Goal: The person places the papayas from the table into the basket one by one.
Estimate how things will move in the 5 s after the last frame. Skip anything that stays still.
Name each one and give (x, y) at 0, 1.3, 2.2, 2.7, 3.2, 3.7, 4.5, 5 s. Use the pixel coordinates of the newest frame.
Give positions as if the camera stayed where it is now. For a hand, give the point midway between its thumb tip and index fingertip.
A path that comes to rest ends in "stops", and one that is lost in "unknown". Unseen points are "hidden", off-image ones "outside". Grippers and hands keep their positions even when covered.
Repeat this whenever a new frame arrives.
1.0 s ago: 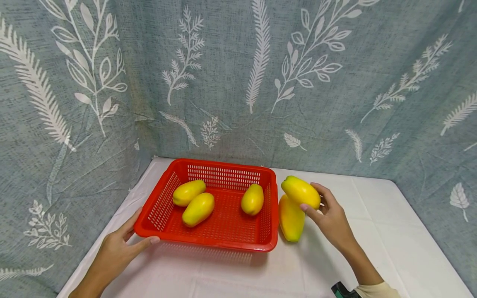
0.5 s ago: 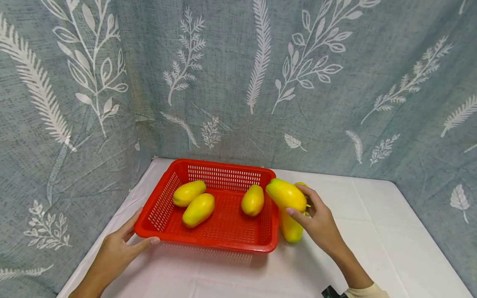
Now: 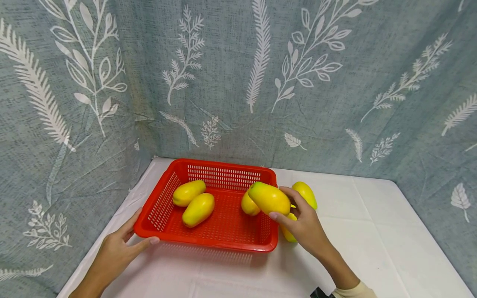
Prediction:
yellow-orange papaya with green tip: (269, 199) (217, 231) stops
large yellow papaya: (289, 225) (289, 225) (289, 225) (289, 225) (289, 225) (290, 217) (289, 215) (294, 214)
right hand: (265, 198) (274, 199) (289, 206) (292, 208) (286, 207) (279, 207) (278, 209) (284, 209)

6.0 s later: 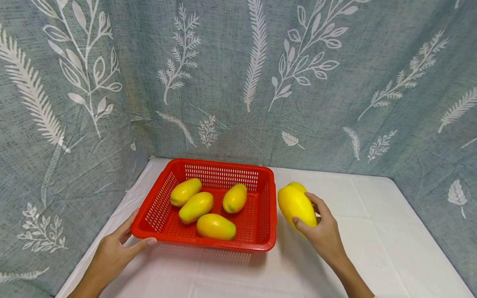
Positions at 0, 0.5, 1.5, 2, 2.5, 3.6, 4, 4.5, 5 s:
large yellow papaya: (297, 209) (290, 208) (257, 205) (239, 221) stops
right hand: (287, 204) (280, 203) (250, 201) (252, 199) (259, 198) (291, 199) (300, 200) (299, 196) (294, 192)

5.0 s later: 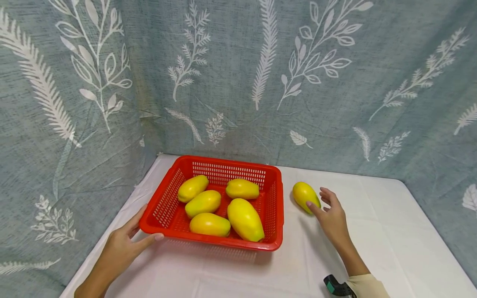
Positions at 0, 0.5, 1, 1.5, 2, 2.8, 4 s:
small yellow papaya: (306, 198) (305, 198) (305, 198) (305, 199) (309, 194) (298, 188) (256, 199)
right hand: (302, 193) (296, 190) (295, 193) (296, 193) (299, 189) (287, 182) (264, 185)

